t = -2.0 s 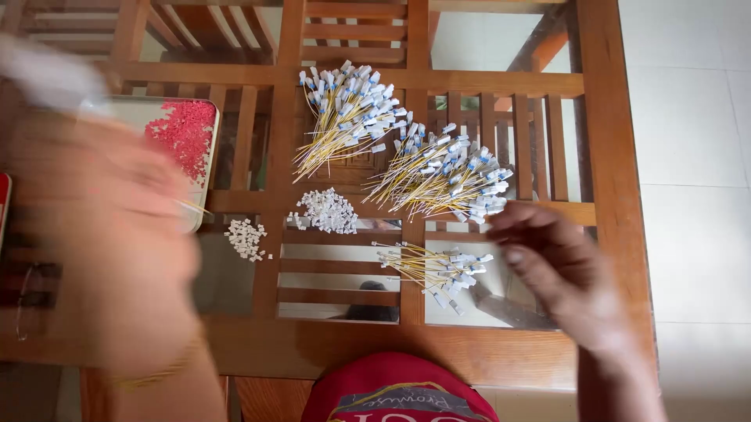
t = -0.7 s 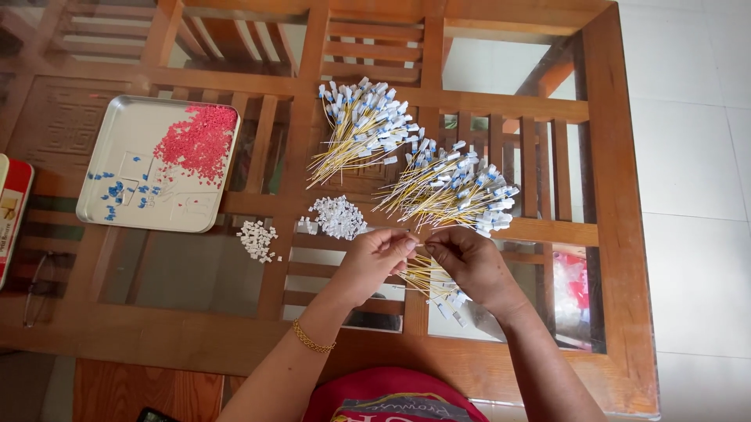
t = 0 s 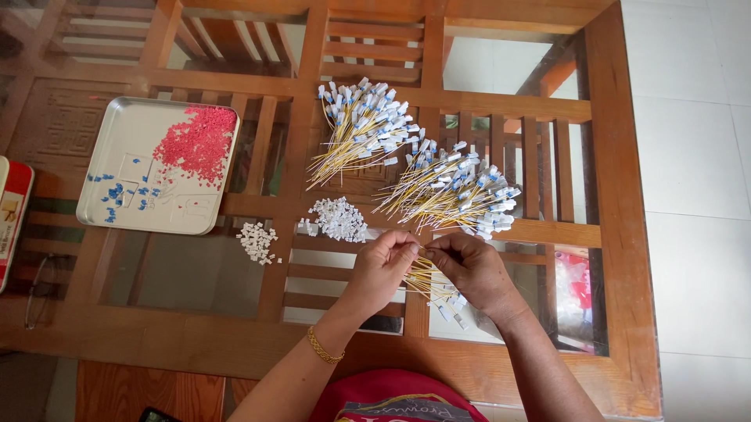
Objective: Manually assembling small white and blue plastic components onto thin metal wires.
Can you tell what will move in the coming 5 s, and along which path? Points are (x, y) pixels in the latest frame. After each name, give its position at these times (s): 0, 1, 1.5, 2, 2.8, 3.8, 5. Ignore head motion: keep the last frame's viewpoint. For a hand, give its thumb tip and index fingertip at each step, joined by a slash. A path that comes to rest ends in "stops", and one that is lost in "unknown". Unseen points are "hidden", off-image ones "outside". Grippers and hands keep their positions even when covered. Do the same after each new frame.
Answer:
yellow wire with white-blue connector: (422, 247) (435, 238) (442, 231) (449, 229) (447, 232) (429, 248) hidden
small white plastic cap: hidden hidden (408, 218) (442, 224) (444, 231) hidden hidden
left hand: (417, 250)/(419, 248) (366, 239)/(366, 236) (405, 221)/(404, 217) (429, 225)/(438, 217) (434, 232)/(443, 226) (425, 248)/(431, 246) (453, 229)/(454, 208)
right hand: (432, 254)/(430, 250) (433, 244)/(435, 247) (450, 233)/(446, 235) (457, 232)/(452, 235) (456, 235)/(457, 238) (439, 251)/(439, 250) (465, 223)/(467, 212)

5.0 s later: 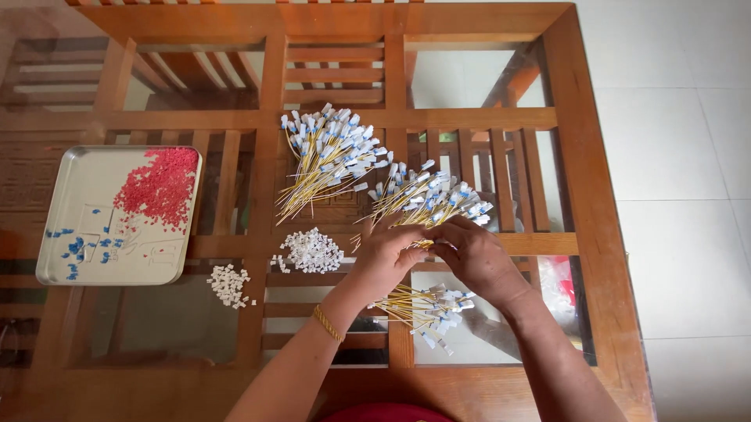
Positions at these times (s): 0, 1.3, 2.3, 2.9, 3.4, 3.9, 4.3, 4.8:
yellow wire with white-blue connector: (427, 240) (418, 263) (412, 263) (415, 273) (412, 268) (414, 263) (421, 269) (412, 266)
small white plastic cap: hidden hidden hidden hidden hidden (389, 250) (416, 268) (408, 263)
left hand: (421, 251)/(420, 230) (414, 274)/(415, 266) (406, 268)/(409, 265) (349, 263)/(344, 254) (343, 258)/(340, 257) (385, 263)/(385, 258) (407, 272)/(414, 265) (402, 268)/(408, 267)
right hand: (431, 246)/(432, 234) (425, 270)/(422, 261) (424, 270)/(421, 267) (421, 276)/(422, 278) (415, 271)/(415, 273) (419, 266)/(416, 272) (426, 270)/(420, 273) (419, 273)/(416, 270)

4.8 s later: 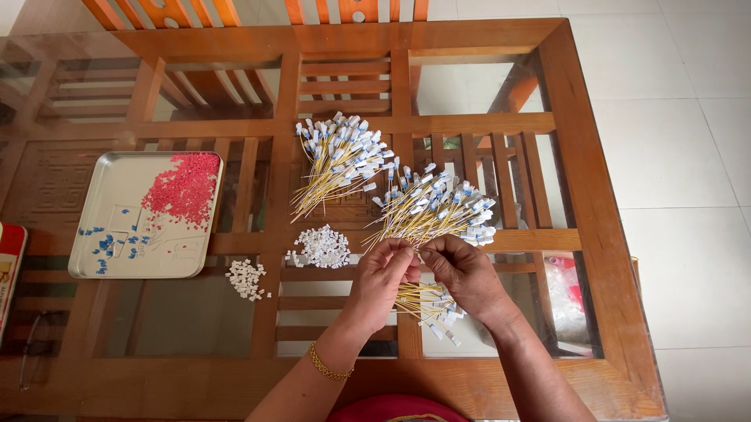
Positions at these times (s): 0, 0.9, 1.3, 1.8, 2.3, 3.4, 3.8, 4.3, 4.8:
yellow wire with white-blue connector: (419, 251) (420, 253) (420, 254) (422, 256) (412, 269) (416, 284) hidden hidden hidden
yellow wire with white-blue connector: hidden hidden hidden hidden hidden (454, 248) (437, 234) (442, 248) (438, 251)
left hand: (409, 252)/(415, 253) (406, 254)/(412, 249) (406, 254)/(412, 248) (411, 257)/(417, 251) (407, 268)/(411, 264) (388, 281)/(390, 279) (400, 261)/(398, 247) (434, 255)/(428, 237) (407, 259)/(410, 258)
right hand: (425, 256)/(422, 256) (426, 254)/(423, 258) (426, 254)/(423, 258) (425, 258)/(427, 261) (420, 267)/(423, 269) (454, 256)/(463, 247) (452, 239)/(458, 232) (454, 246)/(452, 248) (462, 246)/(467, 228)

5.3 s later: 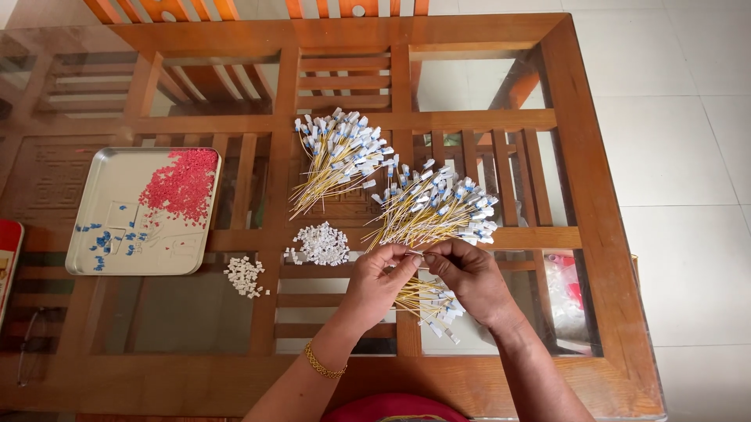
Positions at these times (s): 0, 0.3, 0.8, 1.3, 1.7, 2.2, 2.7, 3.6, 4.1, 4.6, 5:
yellow wire with white-blue connector: (418, 253) (422, 251) (415, 265) (413, 267) (414, 266) (416, 266) (422, 259) (458, 241) (475, 244) (465, 250) (472, 252)
small white plastic cap: hidden hidden hidden hidden hidden hidden (414, 252) (455, 240) (472, 244) (462, 247) (467, 251)
left hand: (416, 261)/(418, 259) (410, 258)/(412, 252) (405, 265)/(404, 260) (354, 255)/(347, 245) (349, 250)/(347, 243) (349, 247)/(349, 245) (407, 259)/(413, 252) (449, 239)/(456, 236) (463, 243)/(470, 238) (452, 246)/(461, 242) (457, 249)/(466, 245)
right hand: (430, 260)/(426, 256) (434, 257)/(428, 254) (422, 267)/(424, 263) (426, 268)/(427, 272) (426, 268)/(428, 272) (429, 267)/(431, 270) (429, 260)/(427, 264) (465, 241)/(461, 249) (483, 243)/(475, 248) (473, 253)/(468, 253) (482, 255)/(479, 254)

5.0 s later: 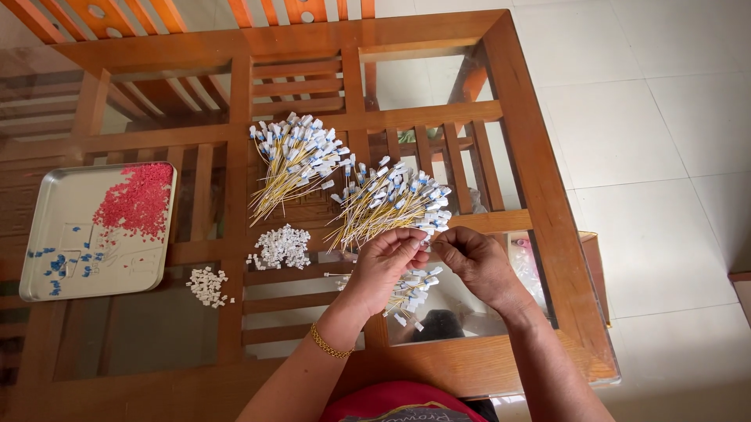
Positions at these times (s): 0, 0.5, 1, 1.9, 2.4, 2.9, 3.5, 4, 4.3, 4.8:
yellow wire with white-blue connector: (429, 243) (422, 246) (423, 244) (410, 252) (398, 274) (395, 274) hidden hidden hidden hidden
yellow wire with white-blue connector: hidden hidden hidden hidden hidden (419, 235) (428, 235) (400, 243) stops
left hand: (414, 241)/(423, 237) (409, 245)/(418, 241) (414, 246)/(421, 240) (405, 250)/(411, 247) (393, 276)/(395, 272) (375, 275)/(375, 266) (417, 242)/(414, 237) (391, 253)/(395, 252) (396, 255)/(398, 248) (392, 251)/(396, 245)
right hand: (438, 246)/(438, 244) (430, 248)/(427, 248) (428, 249)/(431, 247) (417, 251)/(418, 250) (407, 268)/(408, 268) (425, 243)/(428, 234) (439, 238)/(440, 230) (415, 244)/(412, 230) (406, 250)/(405, 247) (410, 249)/(408, 249)

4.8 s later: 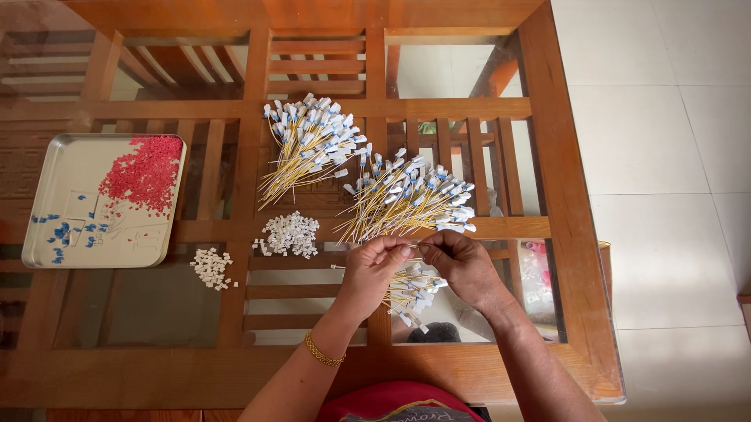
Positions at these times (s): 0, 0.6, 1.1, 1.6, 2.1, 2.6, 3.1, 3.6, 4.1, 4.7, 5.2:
yellow wire with white-blue connector: (417, 245) (394, 260) (394, 257) (402, 257) (422, 253) (417, 252) (417, 257) stops
left hand: (406, 250)/(410, 244) (391, 267)/(389, 267) (324, 254)/(320, 247) (340, 242)/(337, 243) (415, 260)/(420, 253) (410, 256)/(415, 252) (403, 258)/(411, 249) stops
right hand: (425, 250)/(422, 248) (410, 268)/(412, 265) (415, 261)/(419, 267) (423, 259)/(423, 266) (427, 253)/(423, 258) (424, 256)/(421, 258) (425, 259)/(425, 260) stops

